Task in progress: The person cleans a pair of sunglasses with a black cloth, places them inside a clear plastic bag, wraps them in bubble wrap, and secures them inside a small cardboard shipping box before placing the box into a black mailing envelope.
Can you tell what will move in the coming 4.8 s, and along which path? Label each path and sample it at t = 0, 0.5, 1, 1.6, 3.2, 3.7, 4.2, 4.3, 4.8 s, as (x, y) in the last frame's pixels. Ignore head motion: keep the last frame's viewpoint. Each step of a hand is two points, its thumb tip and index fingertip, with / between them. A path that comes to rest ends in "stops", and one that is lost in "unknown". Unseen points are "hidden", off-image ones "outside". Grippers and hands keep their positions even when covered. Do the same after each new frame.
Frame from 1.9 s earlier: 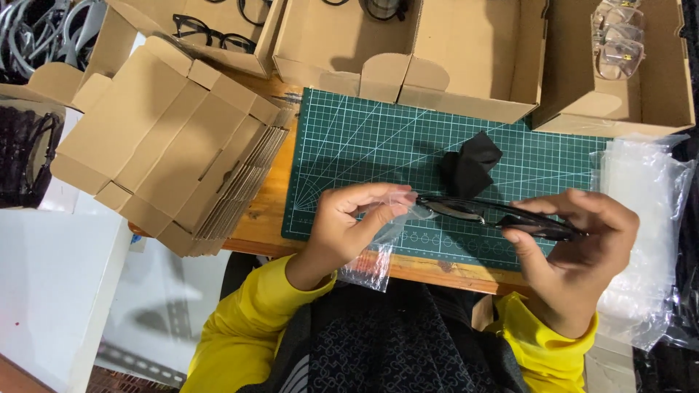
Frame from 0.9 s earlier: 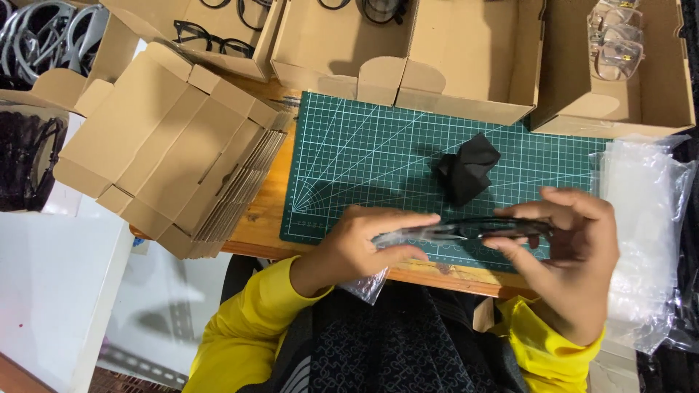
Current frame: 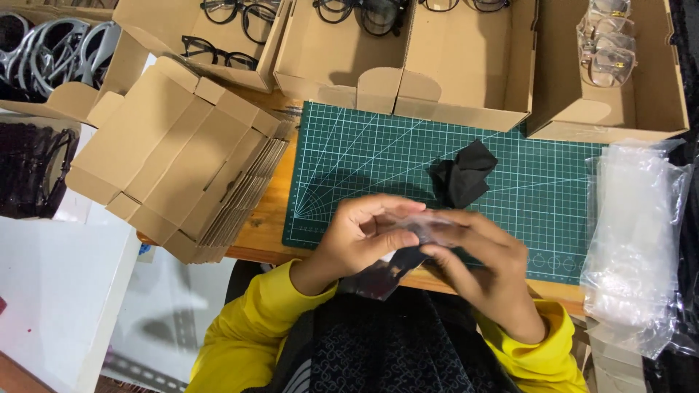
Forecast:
black sunglasses: (402, 260) (430, 225) (487, 249) (584, 247) (597, 260) (598, 262) (606, 254) (606, 255) (619, 249)
small clear plastic bag: (400, 253) (442, 212) (494, 240) (588, 240) (595, 254) (596, 256) (603, 249) (604, 251) (627, 245)
black bubble wrap sheet: hidden hidden hidden hidden outside outside outside (661, 85) (451, 168)
left hand: (416, 242)/(422, 208) (426, 262)/(431, 236) (475, 272)/(484, 244) (692, 140)/outside outside unknown
right hand: (423, 253)/(428, 237) (471, 236)/(491, 212) (501, 270)/(551, 235) (641, 236)/(672, 229) (640, 261)/(669, 257) (638, 262)/(665, 258) (664, 256)/(697, 257) (669, 260)/outside outside

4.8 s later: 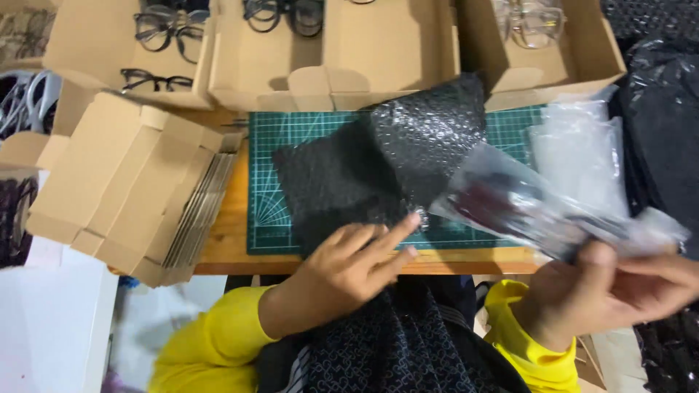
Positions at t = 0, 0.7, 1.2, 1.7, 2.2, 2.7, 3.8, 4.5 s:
black sunglasses: (535, 218) (351, 204) (385, 215) (371, 220) (347, 229) (339, 232) (381, 243) (372, 252)
small clear plastic bag: (541, 213) (351, 202) (386, 212) (369, 217) (347, 226) (339, 230) (383, 241) (372, 252)
black bubble wrap sheet: (377, 164) (373, 169) (399, 176) (405, 168) (388, 175) (389, 173) (388, 175) (388, 180)
left hand: (400, 255)/(407, 246) outside outside/(368, 373) (285, 201)/(326, 166) (306, 253)/(309, 206) (314, 250)/(324, 211) (345, 269)/(355, 229) (331, 254)/(346, 243)
right hand: (604, 241)/(625, 271) (379, 208)/(405, 232) (417, 212)/(445, 218) (401, 229)/(410, 220) (374, 236)/(384, 226) (368, 241)/(381, 235) (434, 237)/(430, 228) (421, 278)/(408, 249)

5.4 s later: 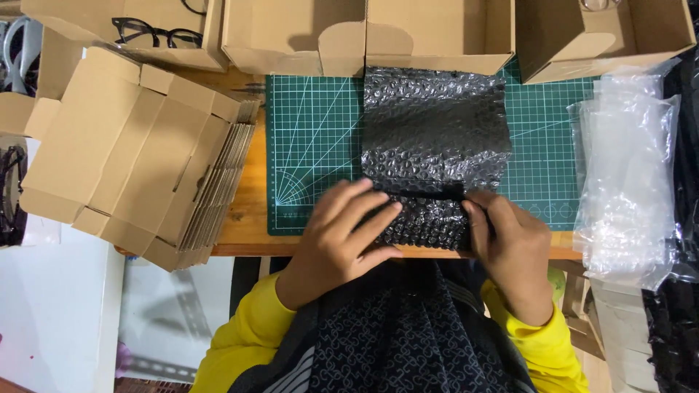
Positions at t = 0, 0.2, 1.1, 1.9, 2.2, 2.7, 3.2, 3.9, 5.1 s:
black bubble wrap sheet: (434, 164) (435, 164) (439, 180) (433, 196) (428, 203) (430, 188) (403, 179) (456, 158) (494, 157)
small cardboard shipping box: (131, 153) (131, 153) (131, 153) (131, 153) (131, 153) (131, 153) (131, 153) (120, 157) (346, 145)
left hand: (401, 253)/(402, 210) (402, 248)/(400, 202) (398, 212)/(375, 158) (389, 232)/(392, 198) (383, 220)/(380, 182) (399, 208)/(393, 180) (248, 190)/(207, 164) (160, 211)/(136, 184) (338, 254)/(345, 237)
right hand: (465, 203)/(471, 202) (468, 217)/(492, 196) (479, 210)/(494, 186) (474, 245)/(471, 215) (482, 229)/(487, 214) (475, 190)/(500, 149) (408, 209)/(403, 167) (460, 182)/(467, 144) (482, 182)/(500, 142)

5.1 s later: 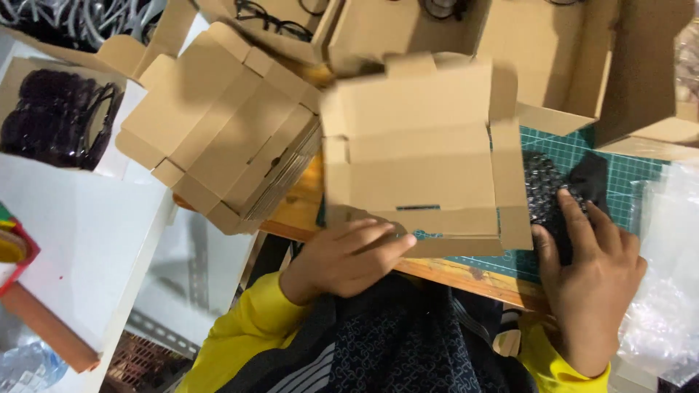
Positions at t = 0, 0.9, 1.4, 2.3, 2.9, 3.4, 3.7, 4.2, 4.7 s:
black bubble wrap sheet: (555, 207) (598, 226) (598, 226) (598, 226) (598, 226) (595, 224) (590, 228) (563, 211) (428, 212)
small cardboard shipping box: (424, 158) (438, 182) (436, 209) (446, 198) (447, 193) stops
left hand: (396, 255)/(405, 241) (357, 229)/(367, 221) (368, 245)/(375, 237) (397, 269)/(395, 185) (399, 232)/(380, 234) stops
right hand: (536, 228)/(564, 195) (522, 255)/(505, 234) (506, 272)/(493, 254) (474, 293)/(493, 254) (478, 258)/(488, 249) (572, 260)/(635, 239) (576, 272)/(638, 246) (577, 256)/(598, 233) (460, 247)/(445, 227)

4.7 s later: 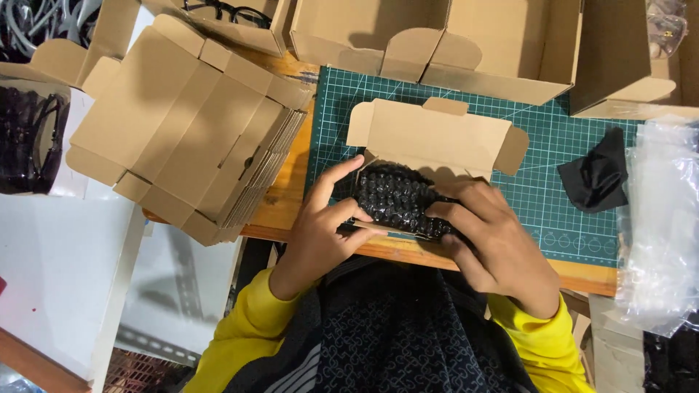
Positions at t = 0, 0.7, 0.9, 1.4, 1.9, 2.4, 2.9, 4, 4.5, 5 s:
black bubble wrap sheet: (410, 202) (419, 203) (427, 210) (430, 212) (425, 210) hidden hidden hidden hidden hidden
small cardboard shipping box: (428, 175) (433, 177) (434, 180) (430, 183) (437, 204) (426, 209) (429, 211) (540, 300) (681, 299) outside
left hand: (382, 227)/(365, 229) (388, 214)/(396, 186) (391, 223)/(396, 190) (365, 199)/(391, 190) (374, 206)/(372, 187) (401, 234)/(368, 195) (414, 254)/(402, 211) (516, 333)/(528, 336) (645, 262)/outside outside
right hand: (445, 235)/(428, 215) (471, 212)/(479, 188) (465, 211)/(484, 175) (464, 214)/(481, 201) (462, 214)/(548, 192) (463, 259)/(483, 206) (434, 237)/(437, 230) (561, 327)/(556, 262) (697, 369)/(698, 328) outside

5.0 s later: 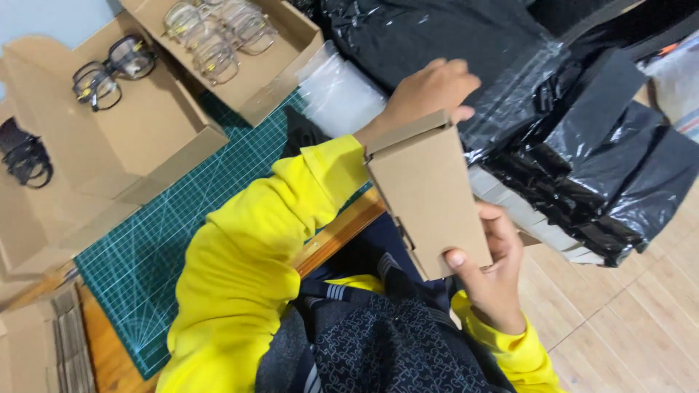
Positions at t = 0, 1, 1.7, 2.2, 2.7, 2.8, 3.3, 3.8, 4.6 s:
small cardboard shipping box: (428, 196) (401, 213) (334, 205) (299, 223) (295, 238) (287, 233) hidden hidden hidden
black mailing envelope: (459, 60) hidden (186, 259) (193, 258) (220, 233) (227, 231) (246, 224) (253, 220) (250, 226)
right hand: (453, 252)/(465, 210) (441, 258)/(448, 208) (369, 225)/(374, 176) (319, 219)/(315, 193) (286, 236)/(279, 217) (277, 236)/(272, 222) (311, 248)/(327, 248) (325, 248)/(303, 238) (233, 316)/(196, 281)

